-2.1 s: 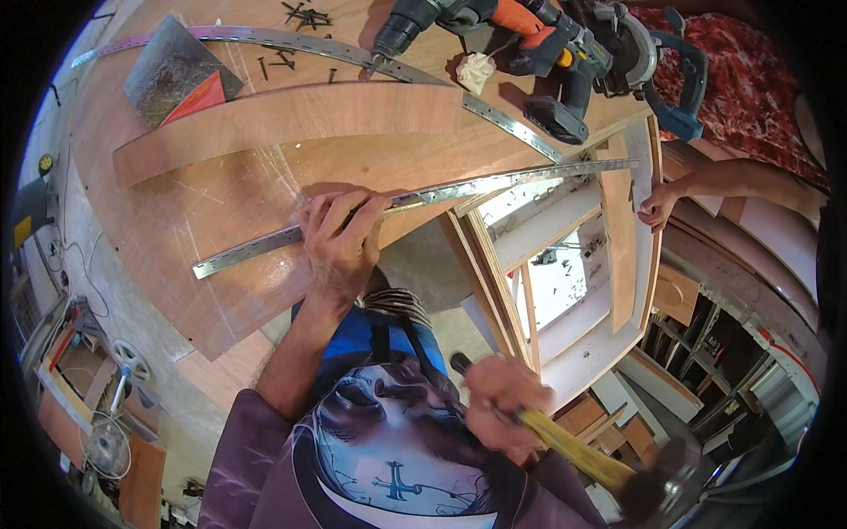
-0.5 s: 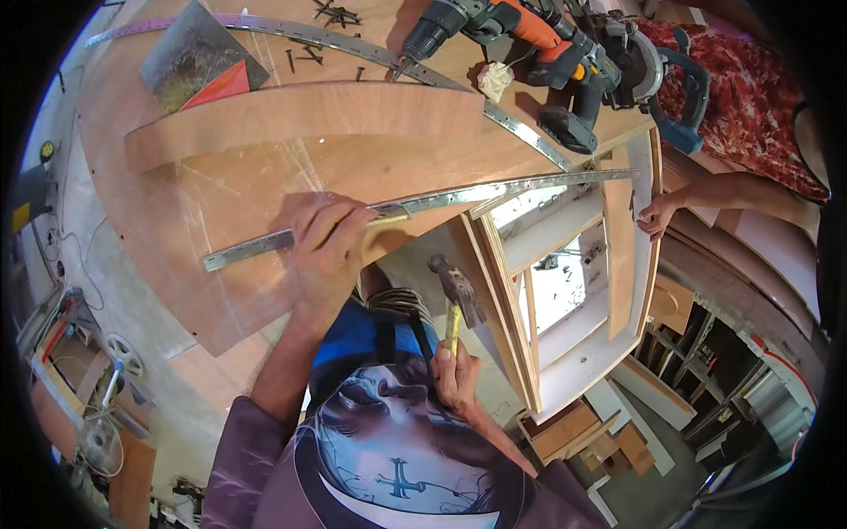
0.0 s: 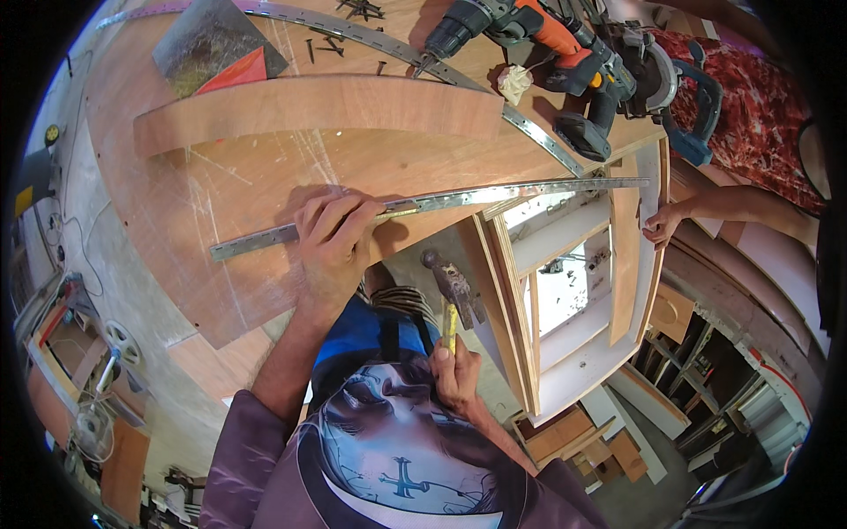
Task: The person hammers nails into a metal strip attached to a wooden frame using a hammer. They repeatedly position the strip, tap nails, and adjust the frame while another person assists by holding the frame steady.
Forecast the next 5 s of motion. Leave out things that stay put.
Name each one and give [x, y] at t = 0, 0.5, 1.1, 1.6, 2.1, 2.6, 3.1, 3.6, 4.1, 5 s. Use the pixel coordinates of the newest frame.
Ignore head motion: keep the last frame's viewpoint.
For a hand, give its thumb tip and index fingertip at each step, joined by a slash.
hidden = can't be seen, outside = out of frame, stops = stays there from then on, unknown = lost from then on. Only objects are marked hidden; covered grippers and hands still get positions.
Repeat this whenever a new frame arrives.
claw hammer with yellow and black handle: [451, 315] [509, 346] [446, 324] [457, 316] [460, 309] [449, 306] [439, 320] [439, 315] [489, 339] [440, 320]
long metal piano hinge strip: [454, 198] [453, 198] [454, 200] [472, 196] [470, 197] [473, 196] [467, 196] stops
small flat metal plate: [397, 212] [401, 211] [391, 218] [414, 211] [409, 209] [409, 211] [387, 214] [392, 214] [391, 213] [373, 217]
left hand: [365, 223]/[375, 204] [370, 222]/[380, 205] [364, 227]/[372, 211] [382, 218]/[392, 202] [377, 220]/[388, 202] [380, 218]/[392, 202] [356, 227]/[364, 207] [360, 222]/[371, 205] [358, 223]/[367, 207] [345, 228]/[350, 210]
right hand: [436, 346]/[435, 349] [453, 366]/[455, 372] [433, 352]/[436, 354] [441, 343]/[440, 350] [442, 339]/[439, 348] [432, 321]/[434, 325] [428, 345]/[432, 347] [424, 343]/[428, 345] [428, 331]/[428, 335] [424, 346]/[428, 349]

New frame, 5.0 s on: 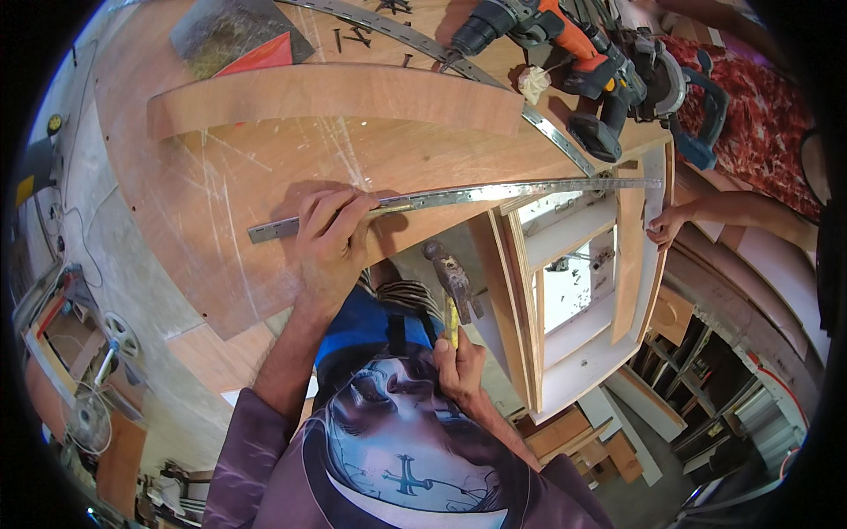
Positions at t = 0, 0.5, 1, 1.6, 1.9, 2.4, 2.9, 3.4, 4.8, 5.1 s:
claw hammer with yellow and black handle: [451, 313] [500, 341] [455, 322] [446, 315] [444, 312] [563, 459] [438, 325] [431, 313] [409, 328] [402, 332]
small flat metal plate: [392, 208] [393, 209] [389, 214] [376, 214] [375, 213] [378, 212] [364, 219] [355, 218] [358, 219] [342, 223]
left hand: [363, 218]/[370, 199] [362, 218]/[373, 200] [357, 224]/[365, 204] [348, 224]/[352, 206] [350, 223]/[354, 205] [343, 229]/[352, 204] [336, 227]/[343, 210] [323, 229]/[331, 212] [330, 230]/[338, 212] [312, 234]/[319, 217]
right hand: [436, 339]/[439, 342] [464, 363]/[454, 361] [433, 339]/[436, 341] [430, 340]/[434, 344] [427, 341]/[432, 345] [494, 423]/[472, 409] [426, 347]/[434, 350] [413, 344]/[413, 349] [389, 349]/[394, 345] [388, 356]/[394, 361]

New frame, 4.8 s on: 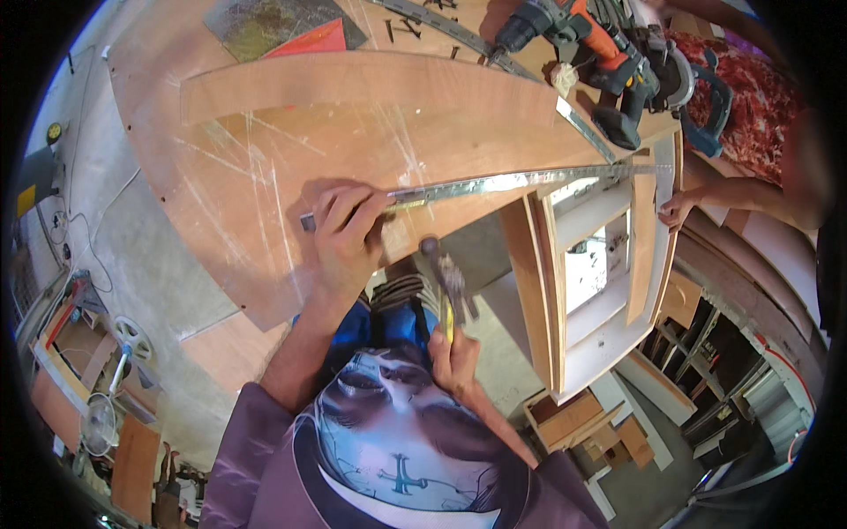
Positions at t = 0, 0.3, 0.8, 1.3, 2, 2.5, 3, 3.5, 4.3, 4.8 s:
claw hammer with yellow and black handle: [447, 311] [440, 315] [435, 310] [441, 303] [432, 318] [422, 313] [542, 428] [424, 314] [423, 313] [422, 296]
long metal piano hinge strip: [510, 181] [508, 181] [502, 183] [501, 183] [502, 181] [497, 183] [497, 184] [493, 184] stops
small flat metal plate: [406, 204] [391, 207] [389, 206] [389, 207] [378, 213] [371, 210] [373, 209] [358, 216] stops
left hand: [376, 216]/[388, 197] [359, 219]/[369, 202] [357, 219]/[366, 200] [354, 220]/[366, 200] [347, 224]/[355, 207] [343, 223]/[348, 202] [341, 221]/[348, 202] [330, 229]/[336, 212] [330, 224]/[334, 205] [334, 226]/[338, 205]
right hand: [430, 332]/[433, 328] [428, 338]/[432, 344] [421, 336]/[426, 342] [425, 332]/[427, 339] [420, 341]/[426, 346] [412, 337]/[420, 344] [453, 390]/[444, 381] [412, 338]/[422, 347] [407, 335]/[417, 342] [409, 331]/[422, 332]

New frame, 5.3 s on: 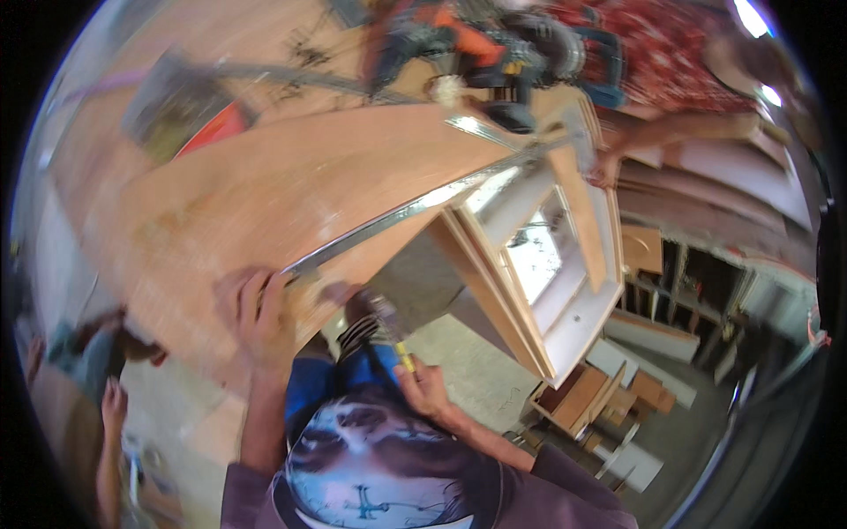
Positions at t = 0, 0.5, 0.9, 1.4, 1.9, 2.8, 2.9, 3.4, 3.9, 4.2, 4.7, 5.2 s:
claw hammer with yellow and black handle: [400, 352] [412, 343] [552, 225] [563, 186] [526, 245] [422, 313] [418, 311] [566, 427] [411, 334] [407, 330] [508, 394] [399, 347]
long metal piano hinge strip: [443, 194] [473, 177] [479, 175] [496, 165] [458, 183] [447, 187] [447, 186] [445, 187] [442, 188] stops
small flat metal plate: [304, 278] [328, 256] [322, 255] [323, 248] [345, 242] [350, 240] [350, 239] [350, 238] [332, 249] [332, 246] [336, 244] [322, 252]
left hand: [273, 294]/[280, 276] [300, 265]/[307, 251] [298, 261]/[304, 249] [299, 257]/[308, 245] [317, 255]/[324, 240] [322, 254]/[328, 239] [322, 255]/[328, 240] [326, 254]/[330, 237] [307, 265]/[311, 249] [309, 264]/[311, 245] [309, 262]/[312, 242] [297, 272]/[300, 254]
right hand: [394, 366]/[402, 369] [400, 365]/[406, 369] [527, 237]/[509, 246] [552, 186]/[541, 186] [512, 265]/[495, 270] [414, 347]/[414, 352] [412, 347]/[412, 351] [509, 413]/[478, 398] [407, 360]/[414, 368] [403, 359]/[412, 367] [420, 363]/[417, 356] [396, 369]/[407, 372]

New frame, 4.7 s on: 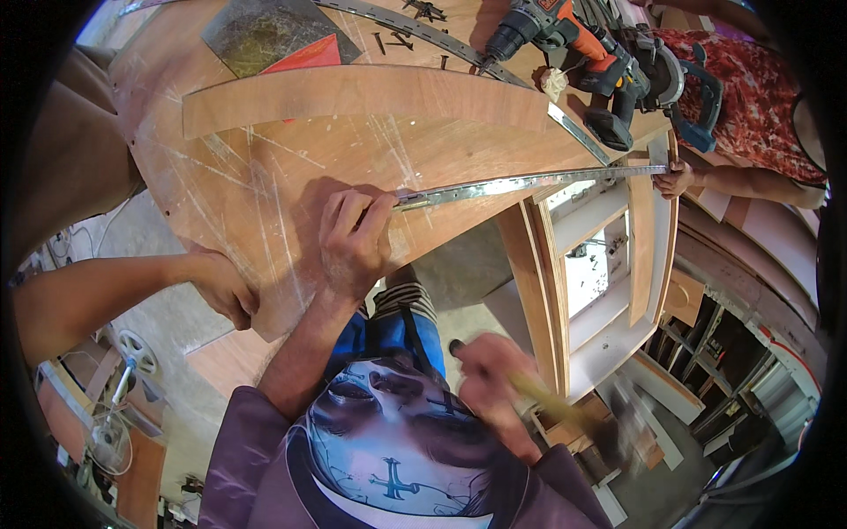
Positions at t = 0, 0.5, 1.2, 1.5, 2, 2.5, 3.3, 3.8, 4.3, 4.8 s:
claw hammer with yellow and black handle: [549, 399] [443, 323] [557, 415] [454, 309] [433, 321] [433, 280] [461, 271] [493, 138] [472, 110] [472, 110]
long metal piano hinge strip: [529, 181] [528, 181] [523, 183] [523, 183] [515, 184] [512, 186] [551, 184] [571, 179] [593, 183] [719, 177]
small flat metal plate: [414, 205] [397, 209] [395, 208] [394, 210] [374, 212] [374, 210] [299, 186] [304, 192] stops
left hand: [381, 215]/[390, 197] [365, 222]/[375, 205] [361, 220]/[374, 202] [358, 222]/[372, 202] [348, 224]/[361, 205] [353, 222]/[366, 203] [381, 209]/[380, 176] [402, 218]/[390, 192] [514, 214]/[499, 187] unknown
right hand: [468, 345]/[463, 337] [430, 344]/[440, 350] [478, 379]/[473, 379] [435, 334]/[438, 340] [420, 346]/[429, 349] [424, 321]/[432, 329] [468, 312]/[487, 305] [522, 191]/[535, 170] [600, 181]/[617, 151] [687, 193]/[672, 163]

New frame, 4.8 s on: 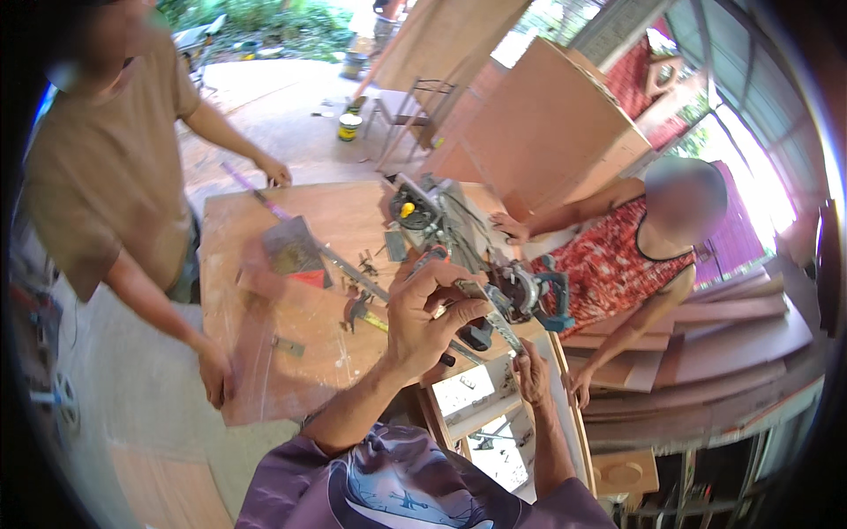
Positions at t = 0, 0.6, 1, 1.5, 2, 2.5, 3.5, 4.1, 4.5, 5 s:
long metal piano hinge strip: [498, 321] [524, 387] [531, 430] [527, 437] [478, 388] [468, 371] [551, 438] [505, 421] [532, 408] [536, 379]
left hand: [487, 308]/[473, 283] [524, 358]/[515, 331] [532, 426]/[535, 404] [527, 432]/[530, 414] [400, 302]/[392, 283] [430, 285]/[423, 277] [582, 392]/[586, 394] [516, 376]/[515, 376] [531, 388]/[529, 378] [534, 329]/[532, 331]
right hand: [521, 353]/[515, 342] [533, 404]/[525, 411] [528, 426]/[522, 426] [528, 432]/[522, 431] [495, 421]/[500, 414] [485, 415]/[483, 414] [533, 466]/[515, 477] [506, 455]/[489, 450] [523, 423]/[522, 419] [530, 408]/[536, 401]

